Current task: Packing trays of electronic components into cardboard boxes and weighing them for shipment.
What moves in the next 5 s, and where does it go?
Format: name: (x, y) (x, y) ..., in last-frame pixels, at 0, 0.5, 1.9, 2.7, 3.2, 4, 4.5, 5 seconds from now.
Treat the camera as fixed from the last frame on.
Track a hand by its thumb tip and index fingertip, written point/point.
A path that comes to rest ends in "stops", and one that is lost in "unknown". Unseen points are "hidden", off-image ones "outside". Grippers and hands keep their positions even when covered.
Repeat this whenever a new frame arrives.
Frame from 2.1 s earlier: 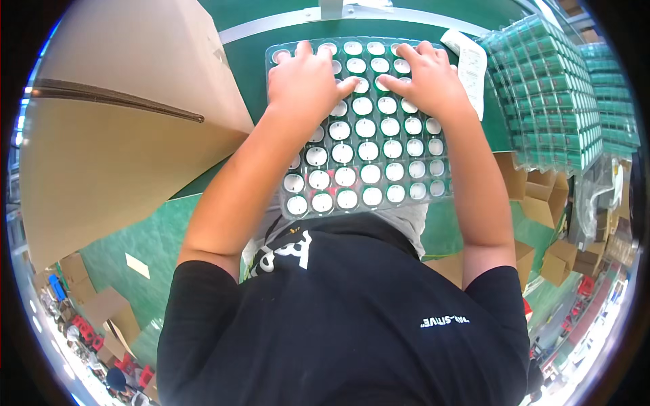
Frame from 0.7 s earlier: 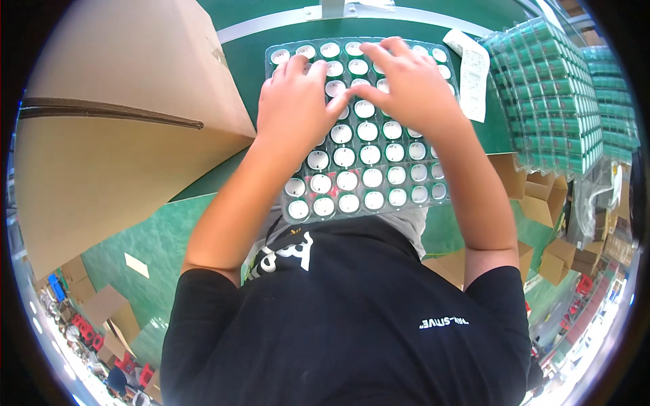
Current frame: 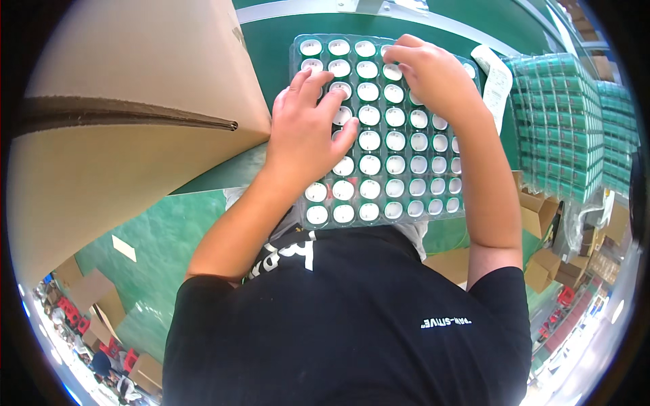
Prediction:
right hand: (404, 65)/(392, 62) (417, 68)/(394, 59) (380, 82)/(398, 76) (370, 102)/(391, 77) (386, 102)/(398, 74) (419, 117)/(397, 110) (419, 121)/(402, 116) (416, 127)/(399, 117)

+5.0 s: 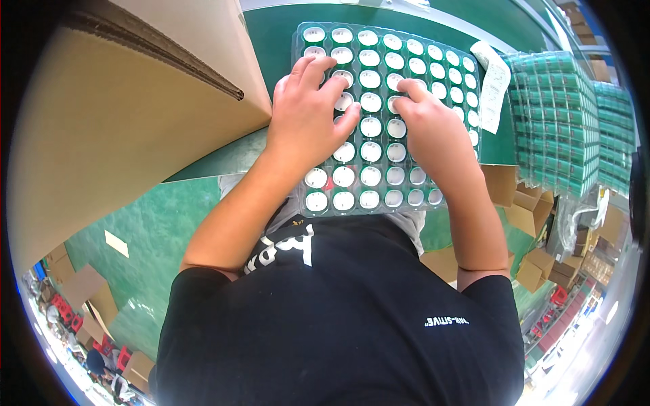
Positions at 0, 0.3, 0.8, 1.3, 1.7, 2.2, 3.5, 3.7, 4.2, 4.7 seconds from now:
right hand: (416, 117)/(400, 107) (399, 122)/(396, 107) (396, 130)/(399, 109) (384, 138)/(395, 107) (406, 150)/(412, 131) (410, 172)/(401, 159) (391, 179)/(398, 161) (394, 181)/(402, 163) (382, 185)/(395, 158) (387, 190)/(396, 158)

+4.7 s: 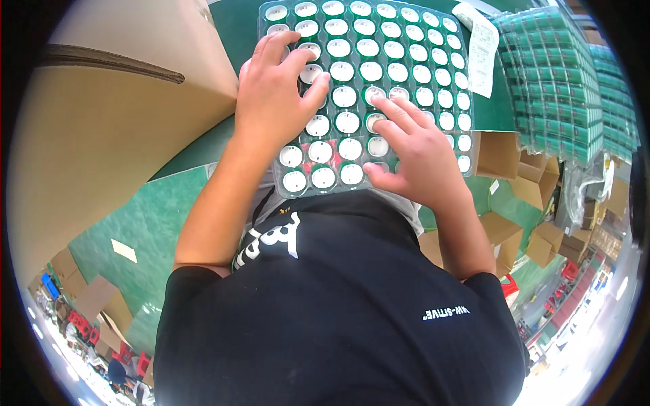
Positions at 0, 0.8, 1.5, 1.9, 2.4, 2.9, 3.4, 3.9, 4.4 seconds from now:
left hand: (322, 77)/(311, 57) (321, 76)/(310, 56) (319, 75)/(308, 55) (321, 75)/(309, 55) (318, 73)/(307, 54) (312, 72)/(304, 53) (310, 71)/(303, 51) (312, 72)/(305, 52) (303, 69)/(297, 50)
right hand: (373, 165)/(379, 129) (375, 192)/(380, 160) (403, 181)/(390, 176) (399, 179)/(384, 174) (378, 203)/(376, 178) (367, 215)/(373, 179) (391, 212)/(407, 176) (396, 210)/(409, 171) (390, 183)/(405, 144)

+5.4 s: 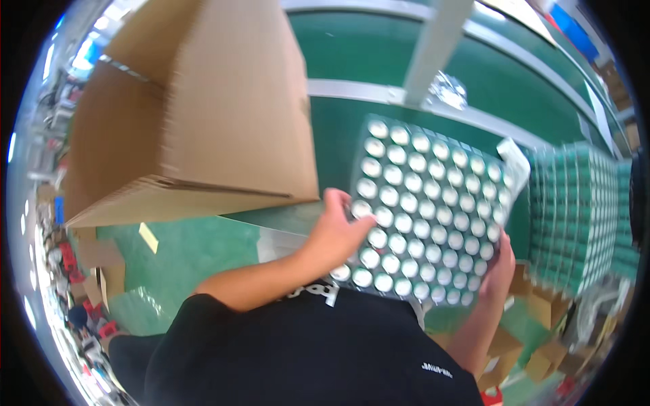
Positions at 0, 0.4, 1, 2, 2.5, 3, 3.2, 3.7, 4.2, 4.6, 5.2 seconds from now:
clear plastic tray of white round components: (429, 213) (448, 217) (111, 111) (243, 127) (230, 138) (172, 125) (172, 125) (172, 125) (172, 125) (182, 118) (191, 135)
large open cardboard box: (193, 127) (193, 127) (193, 127) (193, 127) (193, 127) (136, 113) (160, 131) (162, 132) (157, 125) (147, 115) (184, 123)
left hand: (372, 217)/(347, 201) (339, 239)/(315, 174) (71, 135)/(94, 120) (203, 129)/(205, 136) (203, 142)/(203, 141) (131, 95)/(136, 71) (138, 81)/(148, 65) (148, 83)/(161, 71) (150, 85)/(162, 77) (120, 94)/(117, 82) (118, 144)/(128, 136)
right hand: (506, 237)/(497, 223) (558, 252)/(540, 231) (164, 2)/outside (280, 86)/(295, 97) (252, 108)/(272, 106) (121, 93)/(142, 81) (151, 121)/(172, 126) (188, 127)/(195, 125) (188, 138)/(197, 133) (168, 140)/(179, 128) (188, 160)/(235, 144)

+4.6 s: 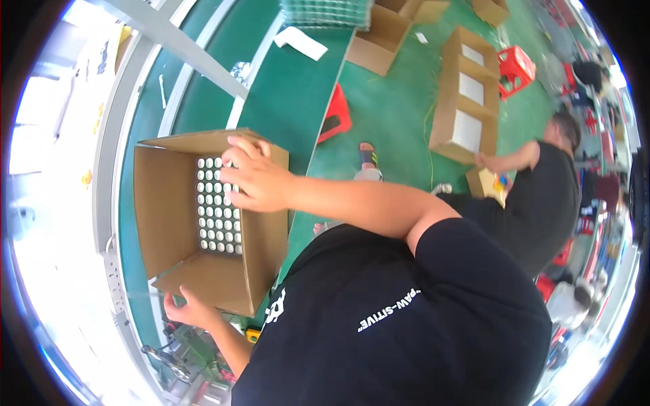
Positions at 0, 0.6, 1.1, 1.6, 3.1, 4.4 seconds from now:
clear plastic tray of white round components: (219, 207) (233, 215) (277, 126) (291, 87) hidden hidden
large open cardboard box: (208, 221) (223, 210) (269, 127) (277, 81) (298, 42) (298, 42)
left hand: (180, 288)/(168, 295) (222, 307)/(218, 300) (251, 249)/(246, 242) (239, 201)/(236, 199) (389, 5)/outside (388, 9)/outside
right hand: (231, 196)/(227, 184) (248, 169)/(249, 164) (350, 83)/(335, 82) (347, 30)/(333, 35) outside outside

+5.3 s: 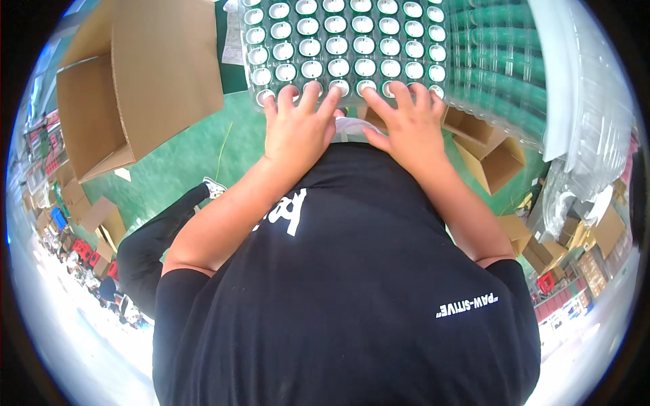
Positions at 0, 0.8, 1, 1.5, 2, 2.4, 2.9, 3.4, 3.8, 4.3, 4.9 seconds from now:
left hand: (327, 117)/(336, 90) (330, 113)/(338, 71) (330, 110)/(339, 70) (335, 109)/(331, 68) (338, 91)/(336, 49) (340, 92)/(335, 49) (343, 91)/(337, 49) (340, 95)/(330, 44) (334, 78)/(328, 32) (335, 76)/(331, 30) (344, 69)/(331, 26)
right hand: (370, 126)/(368, 92) (365, 113)/(365, 71) (365, 112)/(364, 71) (368, 113)/(374, 68) (364, 93)/(371, 53) (364, 95)/(366, 52) (352, 91)/(365, 49) (360, 95)/(369, 46) (364, 78)/(374, 32) (356, 72)/(362, 32) (354, 64)/(362, 27)

